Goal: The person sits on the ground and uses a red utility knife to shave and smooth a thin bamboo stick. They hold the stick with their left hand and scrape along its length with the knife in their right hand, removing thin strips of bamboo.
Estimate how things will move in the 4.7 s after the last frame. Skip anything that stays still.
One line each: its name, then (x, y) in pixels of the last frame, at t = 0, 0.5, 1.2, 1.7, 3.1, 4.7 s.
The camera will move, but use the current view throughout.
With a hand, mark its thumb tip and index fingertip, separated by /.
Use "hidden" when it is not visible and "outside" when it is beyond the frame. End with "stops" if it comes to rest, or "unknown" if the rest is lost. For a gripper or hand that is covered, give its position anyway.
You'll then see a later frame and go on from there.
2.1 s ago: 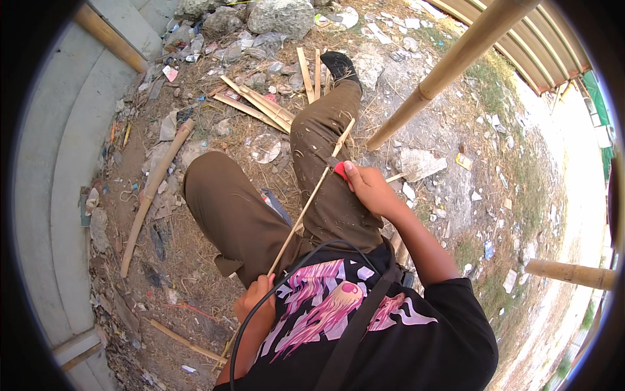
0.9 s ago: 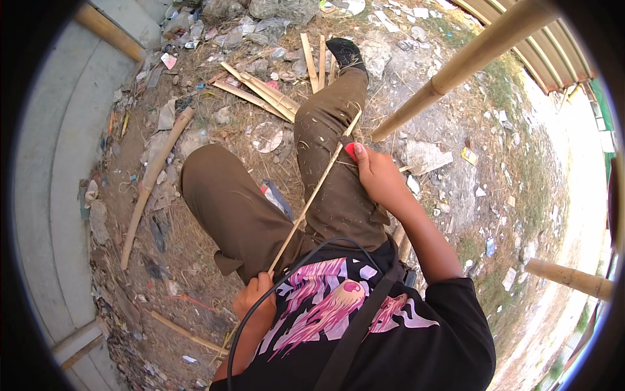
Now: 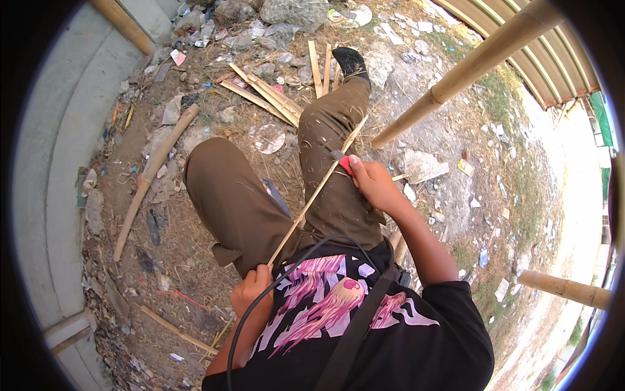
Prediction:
thin carved bamboo stick: (300, 217) (297, 218) (298, 218) (299, 217) (254, 203) (294, 206)
red utility knife: (347, 164) (339, 190) (350, 164) (350, 163) (341, 158) (337, 142)
left hand: (270, 269)/(262, 279) (270, 269)/(261, 280) (271, 268)/(262, 280) (270, 268)/(262, 277) (254, 246)/(259, 271) (291, 212)/(291, 233)
right hand: (352, 160)/(357, 179) (337, 195)/(355, 194) (346, 176)/(363, 179) (346, 171)/(364, 173) (348, 158)/(340, 181) (337, 140)/(349, 139)

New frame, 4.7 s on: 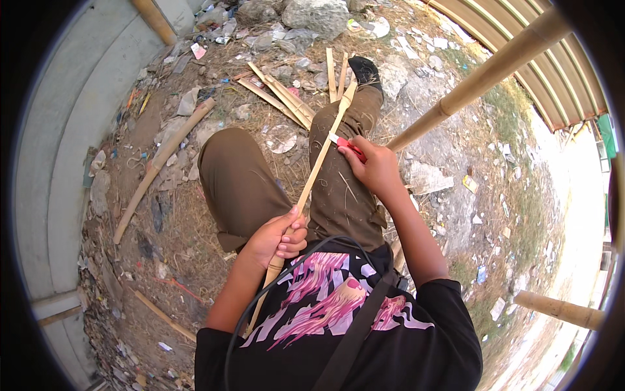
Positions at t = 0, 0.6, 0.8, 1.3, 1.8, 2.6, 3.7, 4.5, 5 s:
thin carved bamboo stick: (302, 202) (312, 200) (314, 197) (312, 196) (315, 202) (318, 203) stops
red utility knife: (348, 146) (355, 136) (359, 126) (355, 126) (352, 130) (355, 133) (351, 143) (354, 149) (350, 155)
left hand: (298, 207)/(296, 228) (304, 210)/(302, 232) (306, 212)/(303, 232) (303, 217)/(301, 237) (305, 223)/(301, 244) (308, 223)/(308, 241) stops
right hand: (348, 143)/(359, 144) (351, 140)/(364, 141) (354, 129)/(367, 130) (361, 122)/(361, 132) (356, 127)/(357, 138) (360, 132)/(361, 141) (358, 139)/(360, 149) (359, 147)/(361, 157) (357, 154)/(357, 164)

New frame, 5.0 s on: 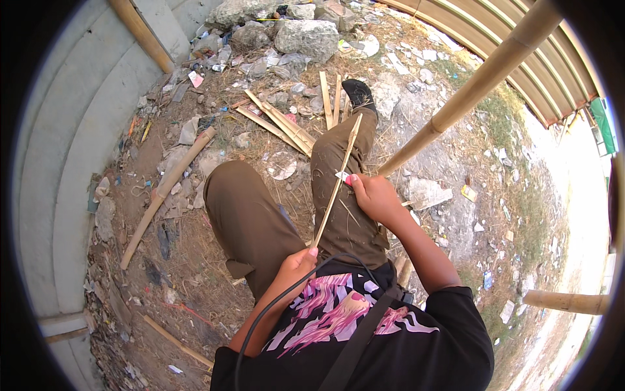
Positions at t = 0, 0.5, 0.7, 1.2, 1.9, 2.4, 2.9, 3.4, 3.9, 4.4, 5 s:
red utility knife: (349, 180) (351, 189) (362, 165) (361, 159) (362, 157) (360, 157) (353, 181) (350, 193) (351, 180) (351, 190) (353, 171)
right hand: (355, 179)/(356, 187) (355, 183)/(356, 195) (367, 161)/(368, 175) (366, 155)/(369, 166) (367, 155)/(370, 167) (366, 154)/(366, 166) (358, 176)/(358, 187) (357, 186)/(358, 199) (357, 174)/(360, 187) (357, 183)/(357, 196) (361, 167)/(363, 177)

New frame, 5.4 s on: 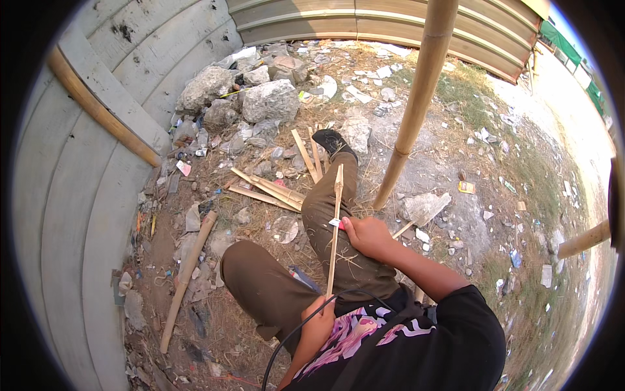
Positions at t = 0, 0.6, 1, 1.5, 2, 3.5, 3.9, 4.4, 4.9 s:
thin carved bamboo stick: (332, 271) (331, 270) (331, 269) (332, 269) (331, 268) (332, 273) (332, 275) (334, 275) (328, 283)
red utility knife: (342, 226) (340, 227) (341, 199) (344, 202) (339, 246) (342, 250) (342, 259) (343, 272) (344, 269)
left hand: (332, 299)/(334, 305) (332, 297)/(335, 305) (333, 295)/(334, 308) (332, 294)/(335, 305) (334, 293)/(336, 307) (335, 297)/(330, 310) (335, 296)/(330, 310) (336, 297)/(330, 311) (320, 344)/(304, 335)
right hand: (346, 219)/(352, 228) (344, 221)/(351, 229) (345, 197)/(353, 206) (345, 201)/(355, 211) (340, 238)/(354, 245) (343, 246)/(359, 251) (342, 254)/(358, 260) (344, 268)/(359, 272) (345, 266)/(360, 270)

